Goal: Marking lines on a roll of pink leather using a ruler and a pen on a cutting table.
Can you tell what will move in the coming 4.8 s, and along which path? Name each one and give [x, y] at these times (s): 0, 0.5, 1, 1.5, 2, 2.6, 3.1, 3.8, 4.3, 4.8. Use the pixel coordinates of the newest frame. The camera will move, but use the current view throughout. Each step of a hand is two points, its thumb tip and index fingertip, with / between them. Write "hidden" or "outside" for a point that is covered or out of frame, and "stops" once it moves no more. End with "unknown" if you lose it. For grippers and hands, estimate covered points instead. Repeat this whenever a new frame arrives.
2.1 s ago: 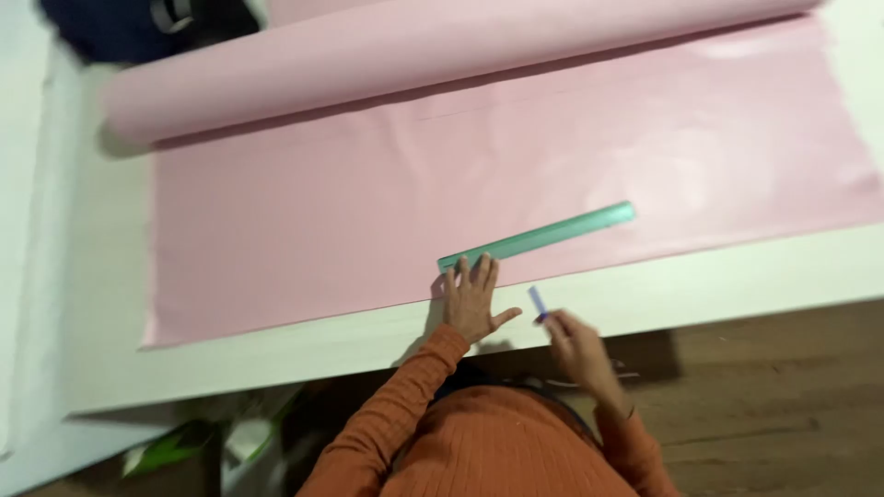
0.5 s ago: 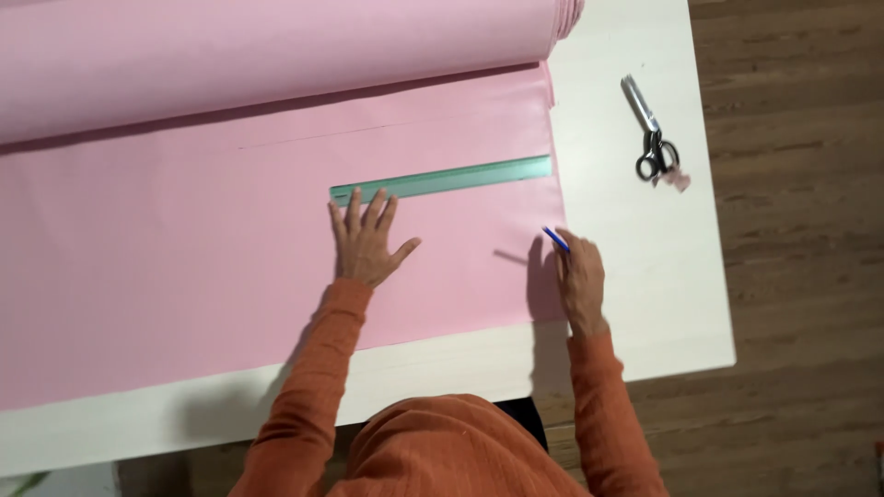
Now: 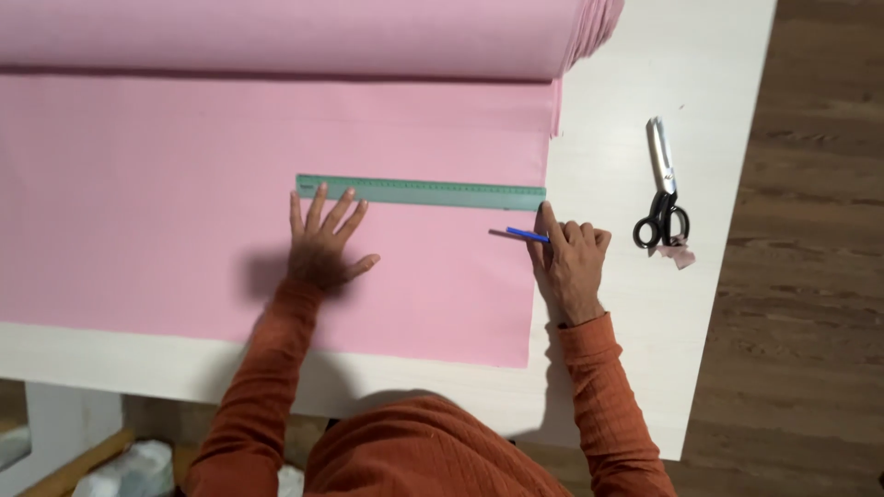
green translucent ruler: [421, 193] [428, 193] [430, 191] [430, 196] [451, 189] [439, 179] [439, 174] [444, 184] stops
blue pen: [533, 236] [538, 239] [538, 239] [558, 236] [392, 166] [353, 152] [345, 148] [366, 135] [374, 131] [374, 131]
left hand: [378, 256]/[366, 204] [374, 268]/[361, 209] [379, 263]/[366, 203] [377, 268]/[371, 207] [395, 262]/[382, 204] [398, 263]/[390, 210] [400, 261]/[392, 208] [403, 262]/[389, 198] stops
right hand: [526, 230]/[538, 202] [529, 227]/[548, 200] [530, 226]/[549, 200] [551, 223]/[551, 197] [345, 175]/[357, 164] [319, 165]/[327, 156] [311, 159]/[319, 153] [329, 142]/[337, 131] [333, 139]/[344, 126] [333, 138]/[343, 126]

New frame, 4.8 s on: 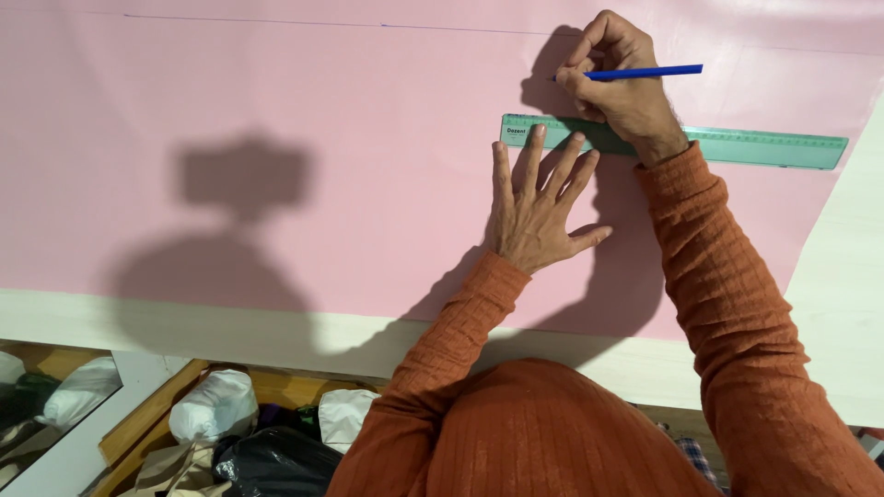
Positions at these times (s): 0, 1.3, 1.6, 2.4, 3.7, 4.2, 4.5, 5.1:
green translucent ruler: [688, 142] [678, 138] [678, 135] [678, 135] [493, 181] [467, 181] [472, 184] [476, 182]
blue pen: [633, 73] [586, 103] [578, 110] [580, 105] [618, 284] [593, 285] [595, 290] [604, 289]
left hand: [611, 229]/[595, 149] [607, 233]/[587, 160] [607, 230]/[586, 161] [607, 231]/[587, 161] [447, 258]/[425, 190] [422, 248]/[404, 184] stops
right hand: [558, 79]/[585, 63] [528, 117]/[549, 99] [522, 118]/[550, 107] [523, 113]/[547, 102] [616, 237]/[630, 211] [590, 237]/[609, 210] [595, 241]/[612, 212] [603, 234]/[620, 204]

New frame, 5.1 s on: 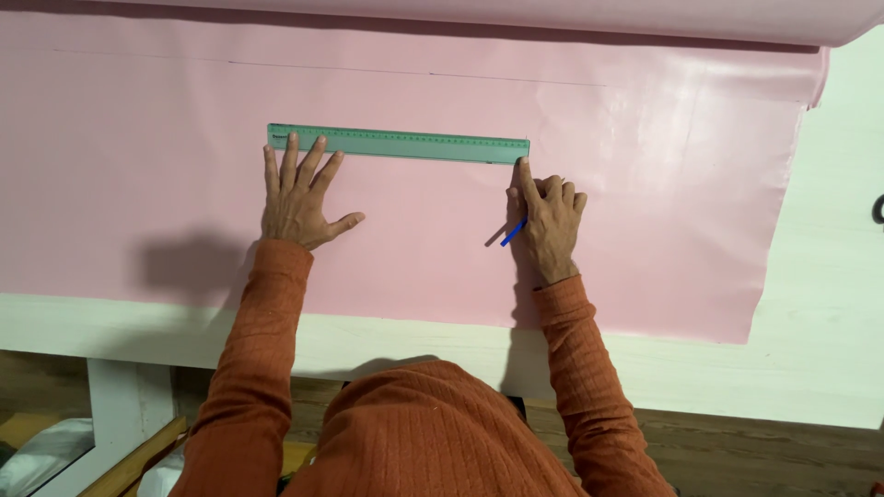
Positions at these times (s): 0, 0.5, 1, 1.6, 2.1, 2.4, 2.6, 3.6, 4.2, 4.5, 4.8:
green translucent ruler: [399, 145] [402, 145] [404, 143] [438, 133] [445, 133] [436, 131] [436, 130] [442, 129] [459, 134] [437, 135] [435, 132]
blue pen: [515, 232] [517, 233] [520, 231] [510, 177] [362, 105] [358, 104] [359, 104] [349, 100] [388, 105] [414, 183] [404, 183]
left hand: [362, 215]/[342, 153] [363, 215]/[342, 153] [365, 214]/[344, 152] [394, 209]/[376, 143] [390, 217]/[389, 165] [380, 210]/[383, 164] [385, 206]/[383, 163] [402, 209]/[391, 162] [395, 210]/[391, 160] [396, 211]/[383, 151] [396, 209]/[382, 141]
right hand: [508, 182]/[518, 155] [511, 183]/[522, 157] [511, 182]/[523, 153] [493, 133]/[496, 136] [323, 113]/[339, 104] [324, 110]/[337, 105] [325, 108]/[337, 104] [319, 109]/[329, 101] [353, 64]/[345, 64] [400, 140]/[395, 122] [388, 137]/[387, 118]

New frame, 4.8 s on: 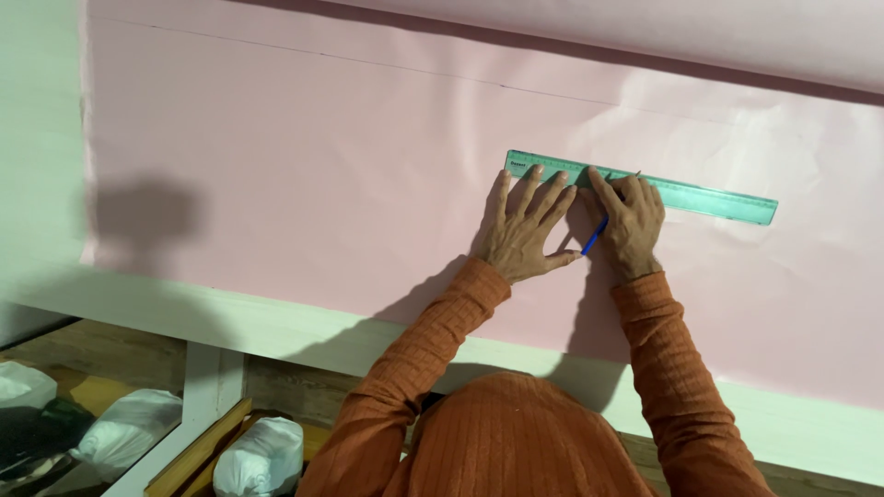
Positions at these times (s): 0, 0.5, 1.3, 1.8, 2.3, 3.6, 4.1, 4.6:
green translucent ruler: [642, 189] [642, 186] [646, 186] [646, 187] [647, 189] [651, 186] [652, 189] [603, 197]
blue pen: [597, 235] [599, 228] [601, 227] [600, 228] [593, 163] [575, 149] [593, 138] [724, 265]
left hand: [577, 257]/[573, 188] [579, 258]/[572, 186] [581, 259]/[574, 187] [580, 258]/[574, 187] [581, 257]/[559, 213] [584, 263]/[569, 200] [582, 265]/[572, 199] [547, 271]/[529, 193]
right hand: [586, 187]/[587, 168] [578, 185]/[592, 161] [580, 185]/[593, 159] [580, 187]/[592, 161] [549, 149]/[562, 146] [536, 154]/[554, 147] [550, 137]/[571, 132] [722, 212]/[725, 213]

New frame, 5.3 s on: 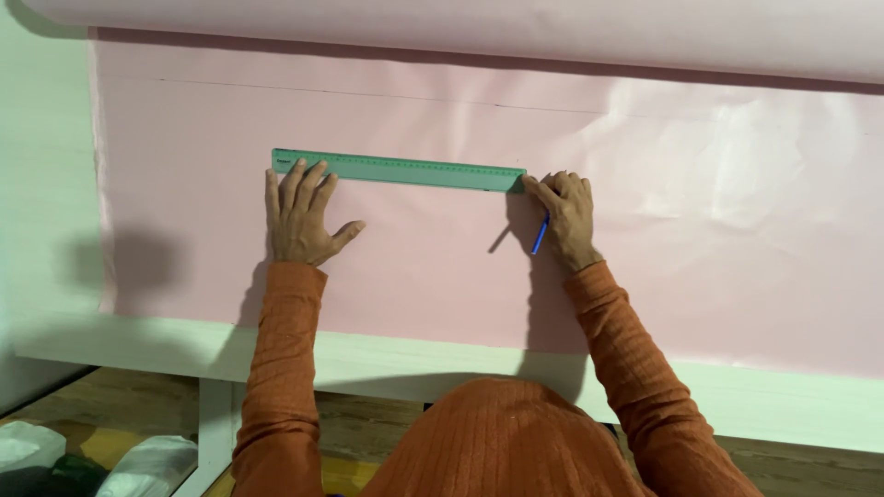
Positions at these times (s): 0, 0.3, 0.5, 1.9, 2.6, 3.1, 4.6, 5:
green translucent ruler: [399, 171] [404, 171] [404, 171] [404, 168] [410, 163] [432, 172] [424, 172] [438, 172]
blue pen: [541, 233] [542, 240] [542, 239] [543, 240] [578, 234] [429, 137] [353, 141] [351, 144]
left hand: [367, 223]/[336, 175] [371, 221]/[342, 177] [373, 224]/[341, 177] [376, 224]/[350, 175] [379, 219]/[352, 171] [402, 232]/[380, 182] [396, 229]/[385, 187] [402, 232]/[390, 194]
right hand: [528, 188]/[521, 178] [527, 193]/[523, 177] [528, 194]/[524, 177] [528, 194]/[526, 172] [570, 168]/[569, 158] [386, 124]/[401, 121] [326, 145]/[333, 140] [321, 145]/[330, 140]

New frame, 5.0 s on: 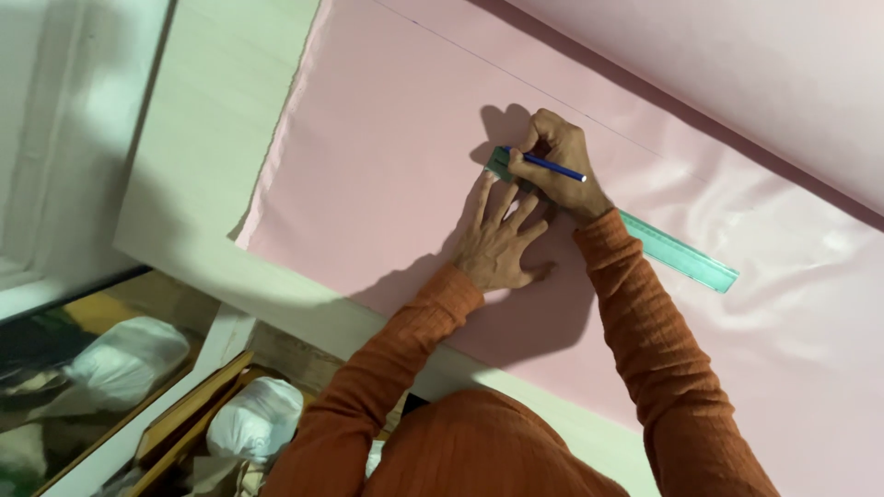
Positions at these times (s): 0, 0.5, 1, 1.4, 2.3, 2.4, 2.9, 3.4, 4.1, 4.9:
green translucent ruler: [617, 225] [633, 230] [642, 230] [641, 224] [644, 223] [644, 223] [645, 221] [645, 222] [650, 223] [654, 224]
blue pen: [546, 164] [591, 154] [601, 300] [596, 282] [599, 285] [599, 285] [599, 284] [599, 285] [639, 284] [597, 170]
left hand: [551, 269]/[543, 221] [564, 281]/[555, 227] [557, 279]/[578, 215] [561, 275]/[577, 210] [569, 277]/[579, 206] [569, 277]/[579, 206] [570, 275]/[579, 205] [570, 275]/[580, 205] [559, 275]/[584, 207] [550, 269]/[568, 226]
right hand: [510, 152]/[523, 151] [550, 141]/[564, 140] [625, 257]/[640, 244] [613, 236]/[633, 215] [621, 240]/[635, 218] [620, 241]/[635, 218] [623, 237]/[637, 213] [620, 240]/[636, 218] [656, 237]/[658, 230] [552, 160]/[566, 158]

